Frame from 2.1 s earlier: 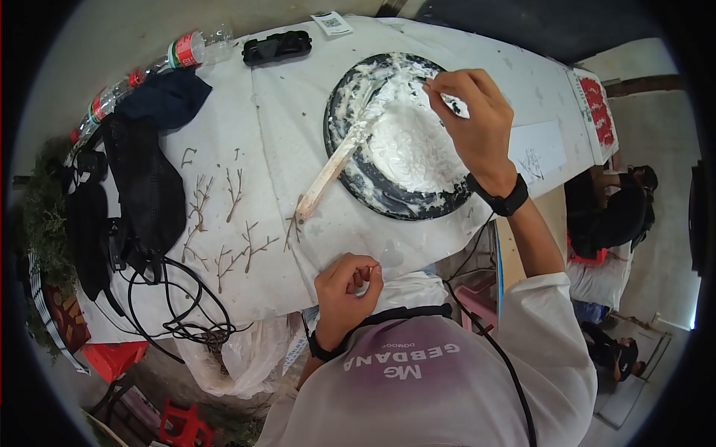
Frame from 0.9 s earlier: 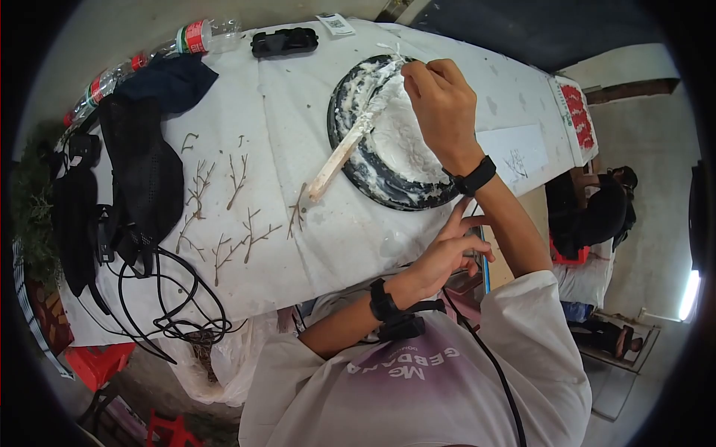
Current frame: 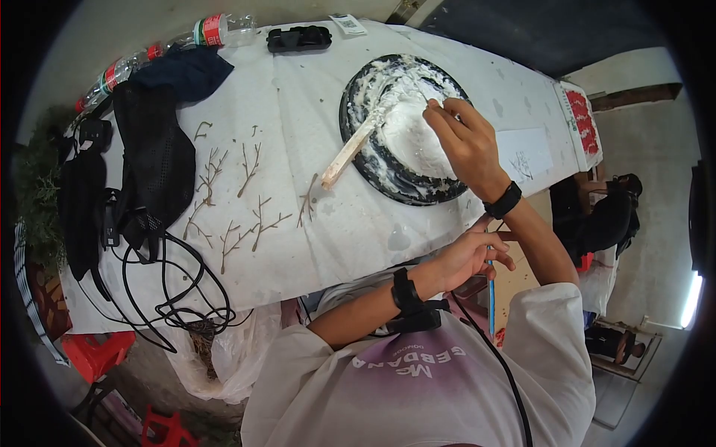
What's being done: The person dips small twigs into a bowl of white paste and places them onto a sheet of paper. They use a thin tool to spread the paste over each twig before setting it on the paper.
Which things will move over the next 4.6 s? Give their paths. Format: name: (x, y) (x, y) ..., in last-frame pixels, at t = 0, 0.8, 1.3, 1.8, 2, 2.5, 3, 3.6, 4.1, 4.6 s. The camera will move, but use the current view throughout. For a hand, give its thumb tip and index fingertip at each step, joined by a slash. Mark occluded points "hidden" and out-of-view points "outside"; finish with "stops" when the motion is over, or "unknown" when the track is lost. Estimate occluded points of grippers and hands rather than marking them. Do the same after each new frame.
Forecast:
small forked twig coated in white paste: (417, 88) (399, 62) (402, 98) (394, 106) (399, 109) (416, 114) (490, 124) (549, 161) (535, 160) (535, 160)
left hand: (502, 246)/(508, 213) (486, 232)/(486, 191) (498, 245)/(504, 221) (495, 245)/(503, 232) (494, 248)/(500, 235) (495, 256)/(498, 236) (500, 280)/(503, 250) (484, 269)/(488, 248) (427, 269)/(424, 254) (252, 256)/(237, 246)
right hand: (434, 120)/(429, 111) (418, 88)/(412, 78) (424, 135)/(417, 127) (417, 145)/(412, 137) (415, 142)/(414, 134) (436, 139)/(441, 132) (500, 147)/(511, 141) (551, 173)/(553, 176) (538, 180)/(543, 178) (498, 193)/(494, 184)

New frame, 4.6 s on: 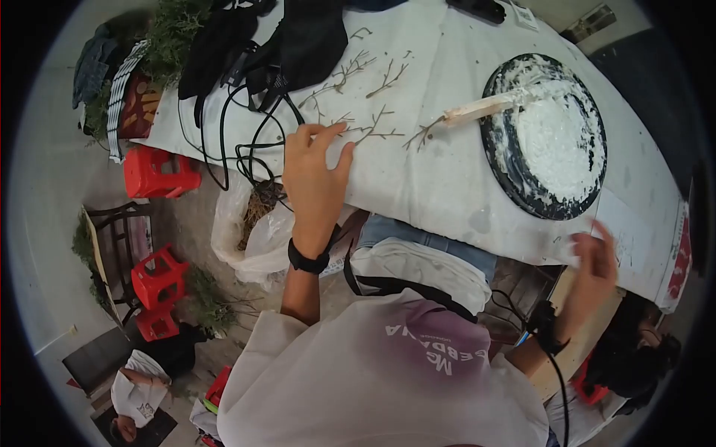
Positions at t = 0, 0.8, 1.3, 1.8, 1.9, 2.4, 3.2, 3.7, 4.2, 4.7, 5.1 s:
small branching brown twig: (375, 127) (410, 144) (530, 198) (563, 177) (562, 177) (564, 180) (568, 176) (571, 173) (570, 168) (574, 166) (595, 187)
left hand: (350, 147)/(342, 131) (392, 169)/(395, 169) (528, 228)/(537, 218) (433, 179)/(435, 171) (435, 181)/(436, 172) (444, 185)/(446, 178) (439, 187)/(444, 177) stops
right hand: (589, 239)/(590, 229) (409, 189)/(409, 163) (534, 242)/(547, 231) (573, 209)/(578, 200) (572, 211)/(577, 200) (576, 205)/(581, 196) (581, 198)/(586, 192) (586, 182)/(590, 174) (588, 173)/(592, 165) (592, 176)/(596, 171) (601, 209)/(609, 204)

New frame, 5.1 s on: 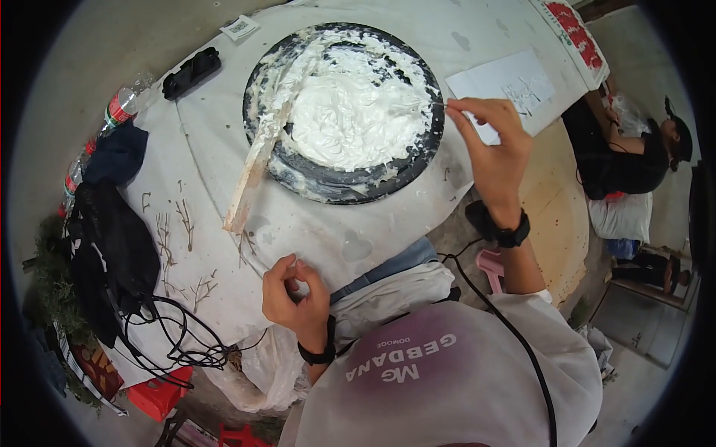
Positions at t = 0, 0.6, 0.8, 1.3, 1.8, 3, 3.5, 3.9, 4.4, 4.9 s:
small branching brown twig: (423, 105) (417, 136) (431, 115) (414, 128) (419, 120) (425, 105) (416, 81) (332, 31) (301, 58) (303, 82)
right hand: (451, 116)/(452, 104) (454, 148)/(445, 136) (463, 129)/(457, 115) (455, 138)/(442, 125) (451, 131)/(442, 120) (451, 110)/(451, 99) (454, 79)/(450, 66) (369, 23)/(359, 12) (343, 57)/(325, 46) (353, 81)/(332, 69)

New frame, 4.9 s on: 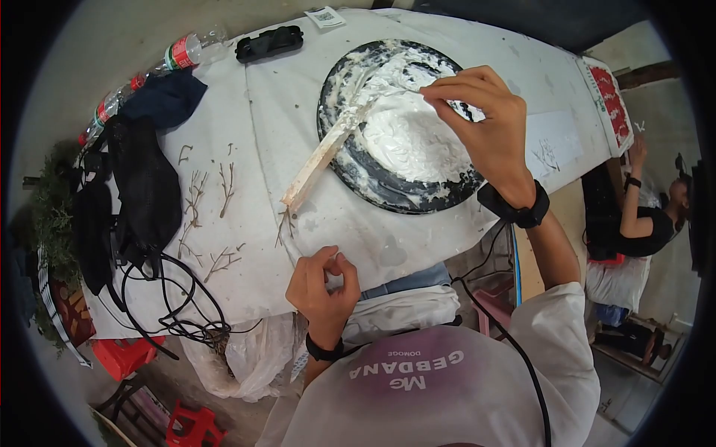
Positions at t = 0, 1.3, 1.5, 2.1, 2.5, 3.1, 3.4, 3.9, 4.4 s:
small branching brown twig: (397, 88) (467, 103) (475, 104) (405, 85) (389, 87) (449, 83) (468, 87) (569, 125) (558, 152)
left hand: (334, 256)/(333, 250) (336, 255)/(336, 249) (335, 254)/(335, 248) (335, 256)/(334, 248) (334, 256)/(333, 247) (335, 255)/(334, 249) (336, 256)/(335, 249) (328, 255)/(329, 248) (290, 266)/(278, 261)
right hand: (439, 102)/(428, 87) (502, 120)/(503, 104) (502, 120)/(505, 104) (445, 81)/(431, 68) (429, 79)/(408, 67) (491, 88)/(485, 71) (501, 99)/(498, 82) (578, 149)/(580, 140) (564, 167)/(566, 165)

